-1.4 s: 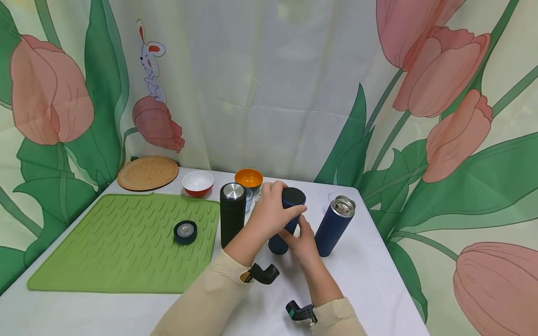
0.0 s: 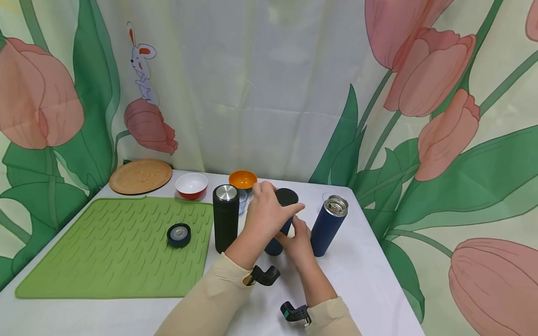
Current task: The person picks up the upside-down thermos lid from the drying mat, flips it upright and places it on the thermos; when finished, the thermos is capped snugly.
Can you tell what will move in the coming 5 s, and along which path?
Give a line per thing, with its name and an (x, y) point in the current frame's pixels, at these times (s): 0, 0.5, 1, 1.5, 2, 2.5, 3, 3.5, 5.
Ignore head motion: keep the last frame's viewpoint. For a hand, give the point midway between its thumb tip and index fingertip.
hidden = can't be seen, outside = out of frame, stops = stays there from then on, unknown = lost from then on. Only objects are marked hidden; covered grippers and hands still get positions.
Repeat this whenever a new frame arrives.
left hand: (291, 198) (291, 196) (293, 198) (291, 197) (292, 197) (292, 198) (274, 224) (200, 226) (180, 243)

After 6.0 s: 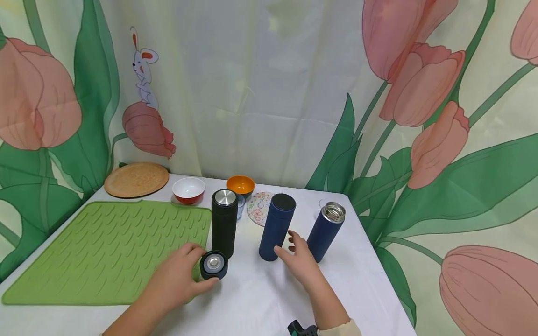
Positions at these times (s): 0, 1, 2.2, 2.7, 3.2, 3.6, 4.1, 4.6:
navy thermos lid with silver top: (214, 265) (253, 270) (250, 270) (256, 264) (258, 272) (259, 276) (281, 278) (336, 226)
left hand: (214, 269) (256, 278) (253, 270) (259, 268) (263, 277) (265, 281) (287, 282) (340, 229)
right hand: (284, 239) (257, 274) (260, 269) (262, 264) unknown

